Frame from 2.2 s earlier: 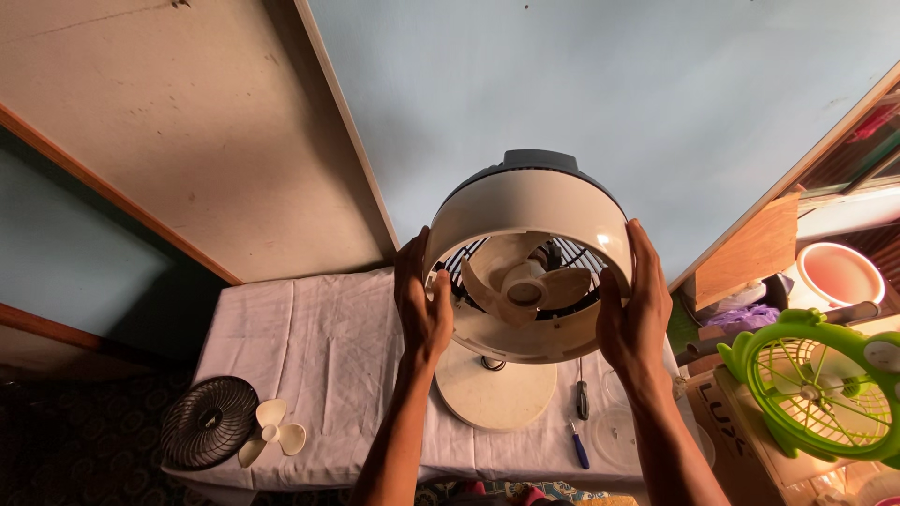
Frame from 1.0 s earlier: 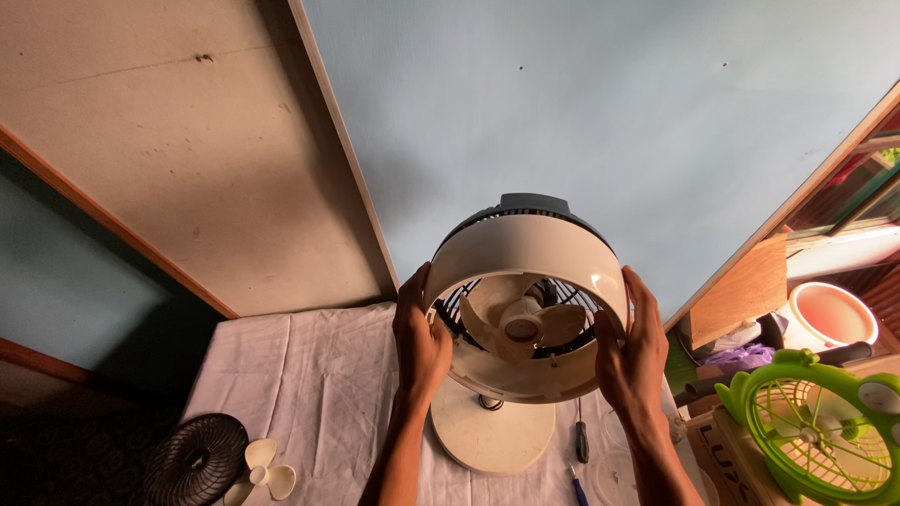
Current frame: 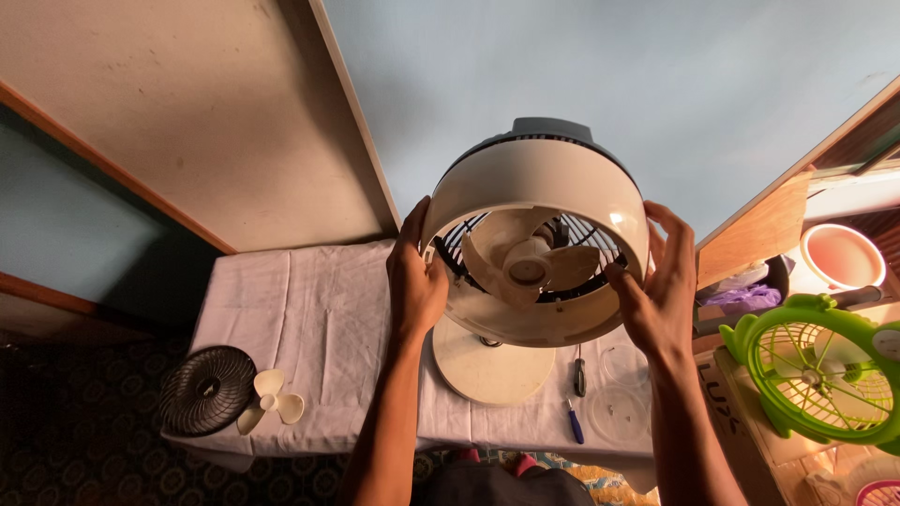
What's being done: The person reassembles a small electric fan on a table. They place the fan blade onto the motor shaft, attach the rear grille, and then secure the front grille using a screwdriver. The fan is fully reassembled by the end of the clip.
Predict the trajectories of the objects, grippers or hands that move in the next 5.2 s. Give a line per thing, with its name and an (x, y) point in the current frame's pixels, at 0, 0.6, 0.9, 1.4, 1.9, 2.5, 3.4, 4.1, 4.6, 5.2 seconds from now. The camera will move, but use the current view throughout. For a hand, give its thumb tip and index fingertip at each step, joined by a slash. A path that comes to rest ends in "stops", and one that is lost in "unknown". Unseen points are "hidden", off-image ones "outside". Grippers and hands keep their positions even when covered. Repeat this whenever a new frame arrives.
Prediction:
white table fan with black rear grille: (529, 256) (522, 253) (526, 254) (524, 257) (520, 257) (512, 253) (511, 250) (516, 251) (515, 245) (509, 246)
left hand: (432, 249)/(422, 198) (413, 269)/(413, 204) (423, 274)/(417, 209) (434, 278)/(417, 225) (448, 276)/(417, 225) (437, 266)/(412, 225) (433, 265)/(406, 223) (425, 249)/(408, 222) (446, 286)/(411, 246) (431, 314)/(436, 295)
right hand: (604, 262)/(652, 206) (594, 267)/(628, 199) (597, 264)/(628, 195) (596, 263)/(624, 191) (612, 258)/(613, 191) (612, 267)/(605, 193) (637, 260)/(607, 190) (636, 260)/(613, 201) (598, 274)/(620, 200) (590, 282)/(614, 204)

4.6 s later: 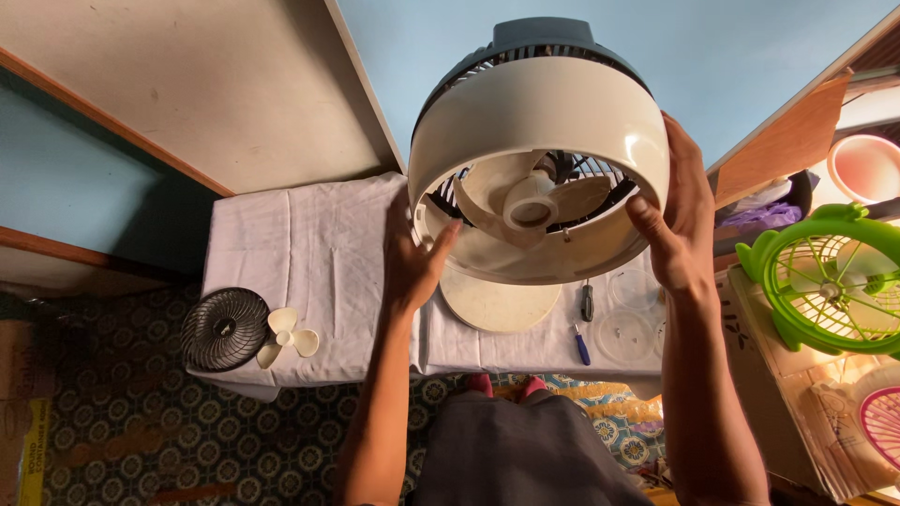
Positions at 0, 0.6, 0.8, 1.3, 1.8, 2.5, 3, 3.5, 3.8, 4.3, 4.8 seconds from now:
white table fan with black rear grille: (533, 174) (527, 176) (529, 177) (518, 171) (511, 177) (510, 176) (492, 178) (500, 175) (502, 175) (504, 156) (503, 149)
left hand: (457, 222)/(419, 179) (443, 252)/(447, 232) (445, 249)/(449, 231) (439, 219)/(430, 186) (437, 235)/(401, 191) (491, 257)/(501, 233) (534, 260)/(398, 213) (531, 254)/(412, 210) (530, 256)/(407, 199) (461, 215)/(381, 136) (431, 148)/(370, 78)
right hand: (628, 205)/(661, 118) (618, 215)/(653, 123) (619, 219)/(657, 125) (638, 229)/(673, 132) (557, 243)/(635, 174) (574, 240)/(591, 202) (551, 252)/(537, 222) (618, 142)/(592, 116) (620, 155)/(587, 134) (588, 200)/(603, 171) (547, 237)/(584, 197)

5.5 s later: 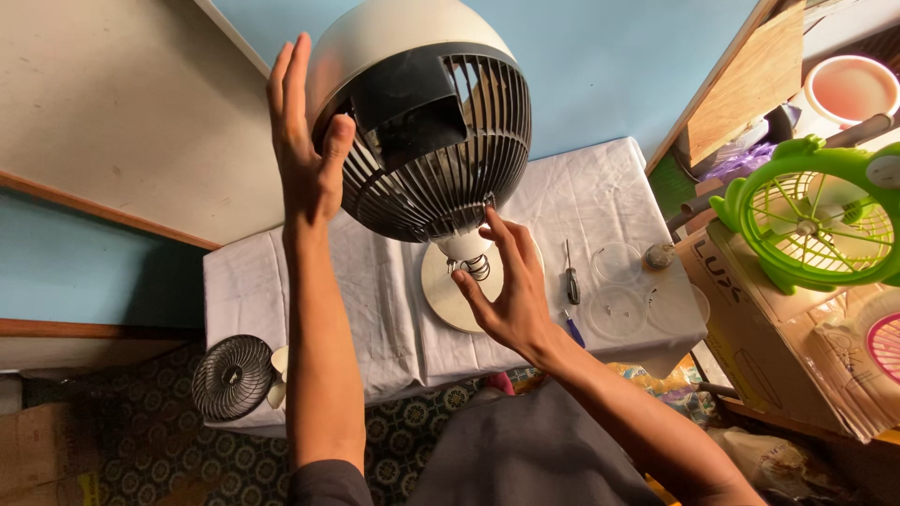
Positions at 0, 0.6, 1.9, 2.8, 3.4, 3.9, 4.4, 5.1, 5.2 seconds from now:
white table fan with black rear grille: (433, 152) (441, 155) (417, 156) (359, 159) (336, 153) (352, 148) (368, 146) stops
left hand: (342, 130)/(301, 51) (400, 104)/(349, 23) (343, 89)/(309, 22) (208, 73)/(207, 31) (171, 66)/(193, 33) (206, 60)/(203, 22) (241, 54)/(227, 21) (244, 42)/(267, 39) (245, 37)/(268, 58)
right hand: (457, 273)/(491, 204) (487, 252)/(507, 203) (434, 251)/(460, 183) (399, 247)/(422, 179) (380, 247)/(416, 171) (391, 239)/(423, 173) (394, 229)/(426, 169) (393, 227)/(435, 172) (393, 226)/(435, 172)

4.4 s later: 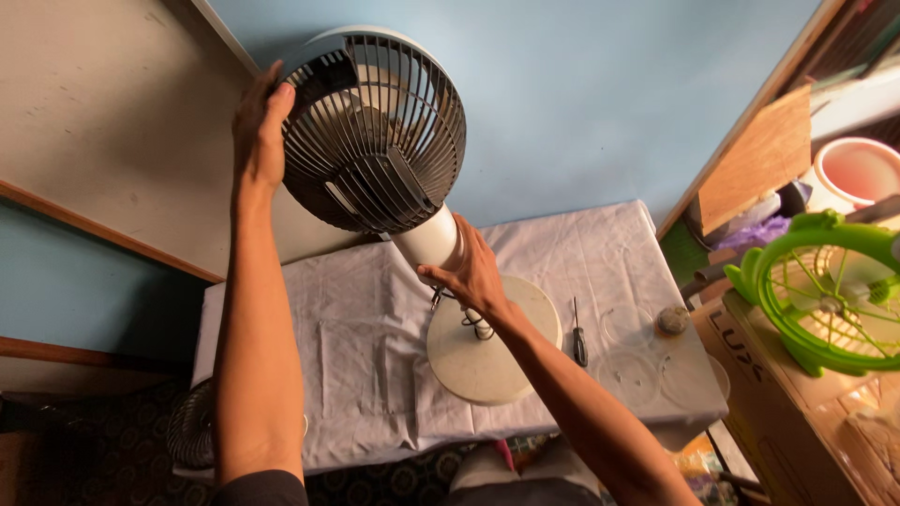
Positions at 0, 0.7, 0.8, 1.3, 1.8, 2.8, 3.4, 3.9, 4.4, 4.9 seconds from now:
white table fan with black rear grille: (397, 186) (400, 190) (400, 191) (402, 190) (398, 185) (421, 203) (423, 220) (425, 236) (428, 232) (432, 234)
black-handled screwdriver: (578, 336) (578, 336) (578, 336) (578, 336) (578, 336) (578, 336) (540, 318) (542, 321) (523, 281) (507, 283)
left hand: (285, 90)/(275, 62) (290, 79)/(311, 79) (291, 75)/(309, 97) (293, 72)/(304, 104) (285, 62)/(289, 102) (345, 124)/(328, 92) unknown
right hand: (415, 271)/(452, 213) (415, 270)/(460, 217) (415, 269)/(460, 217) (422, 267)/(466, 220) (429, 272)/(466, 226) (447, 282)/(474, 237) (537, 326)/(539, 315) (539, 335)/(551, 324) (535, 297)/(528, 286) (516, 286)/(509, 283)

